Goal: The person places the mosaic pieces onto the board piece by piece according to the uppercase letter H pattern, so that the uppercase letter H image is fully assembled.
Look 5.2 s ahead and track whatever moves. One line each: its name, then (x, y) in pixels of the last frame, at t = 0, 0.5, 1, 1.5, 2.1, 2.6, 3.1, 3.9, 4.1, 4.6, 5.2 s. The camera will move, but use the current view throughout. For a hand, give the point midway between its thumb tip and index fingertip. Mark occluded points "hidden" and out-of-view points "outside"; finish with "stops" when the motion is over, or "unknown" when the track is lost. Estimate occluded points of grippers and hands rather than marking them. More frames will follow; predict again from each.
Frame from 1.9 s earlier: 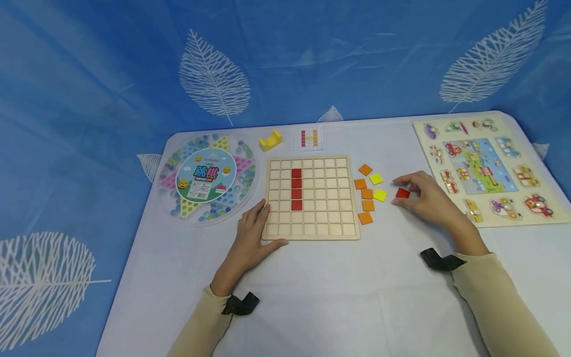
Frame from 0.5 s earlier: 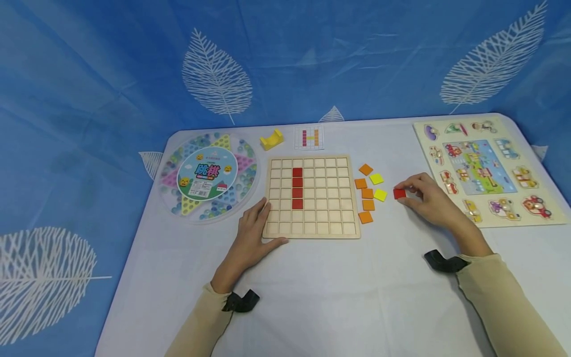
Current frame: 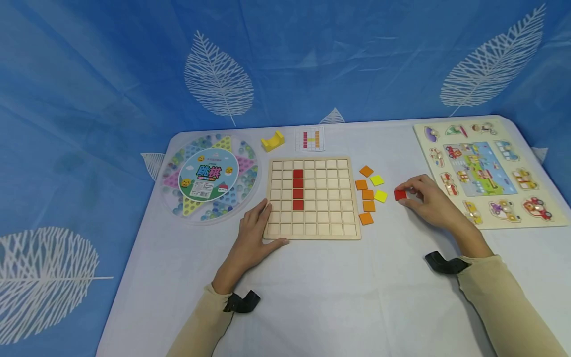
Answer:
red square tile: (401, 195) (398, 195) (375, 190) (310, 206) (299, 214) stops
right hand: (402, 197) (399, 198) (375, 193) (310, 211) (298, 217) (298, 221) (298, 219) (315, 207) (343, 193) (379, 178) (379, 181)

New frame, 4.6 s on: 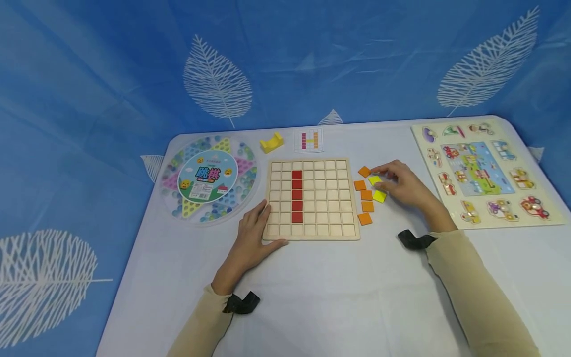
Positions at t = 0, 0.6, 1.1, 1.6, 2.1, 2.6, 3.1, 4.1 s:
yellow square tile: (375, 179) (375, 180) (376, 180) (376, 180) (373, 179) (331, 187) (308, 193) (308, 194)
right hand: (377, 178) (377, 182) (377, 182) (378, 182) (374, 180) (332, 191) (309, 196) (308, 198)

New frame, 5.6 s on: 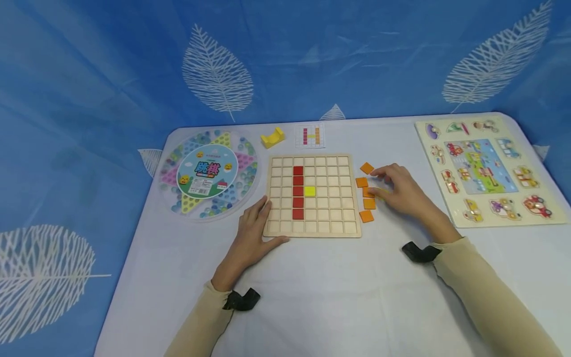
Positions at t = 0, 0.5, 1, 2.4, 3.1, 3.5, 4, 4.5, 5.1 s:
yellow square tile: hidden (381, 192) (382, 191) (382, 189) (325, 189) stops
right hand: (372, 183) (385, 195) (386, 194) (383, 191) (327, 192) (323, 192) stops

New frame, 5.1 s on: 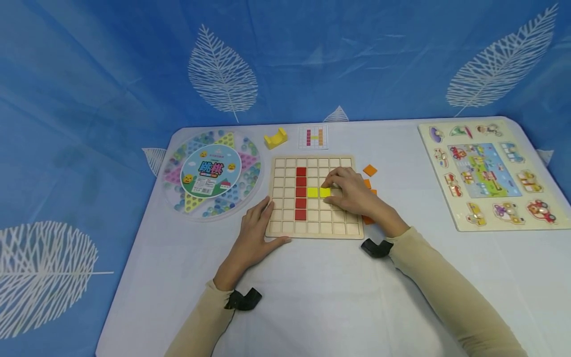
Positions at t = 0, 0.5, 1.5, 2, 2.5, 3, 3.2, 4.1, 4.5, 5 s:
orange square tile: (369, 171) (369, 171) (370, 169) (371, 170) (370, 170) (370, 169) (370, 168) (336, 170) stops
right hand: (326, 196) (337, 184) (374, 170) (374, 171) (374, 171) (374, 170) (372, 169) (337, 172) stops

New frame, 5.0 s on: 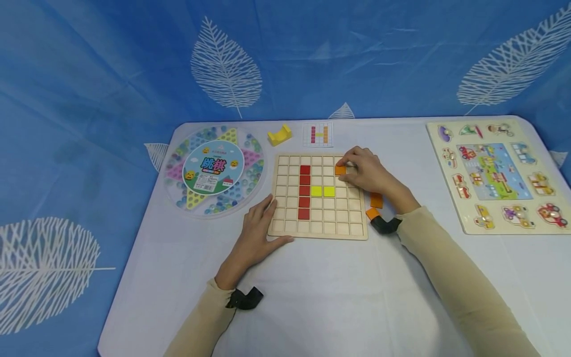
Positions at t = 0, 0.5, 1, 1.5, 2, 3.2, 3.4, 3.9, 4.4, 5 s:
orange square tile: (369, 184) (369, 184) (370, 179) (374, 176) (374, 177) (345, 180) stops
right hand: (341, 171) (366, 171) (371, 178) (378, 178) (378, 178) (348, 182) (344, 181) (343, 182) (344, 182) (373, 185)

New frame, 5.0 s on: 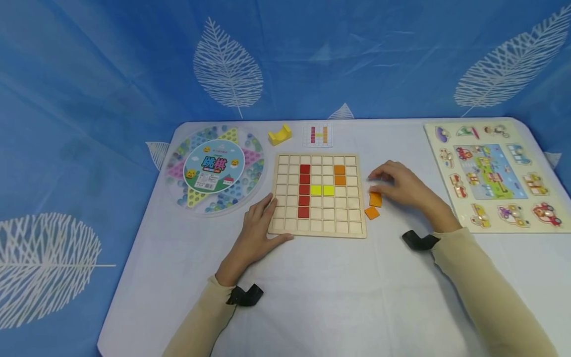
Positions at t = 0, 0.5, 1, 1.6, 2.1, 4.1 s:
orange square tile: (375, 191) (381, 187) (380, 187) (380, 187) (367, 187) (340, 191)
right hand: (372, 184) (382, 189) (383, 190) (384, 189) (369, 189) (377, 200)

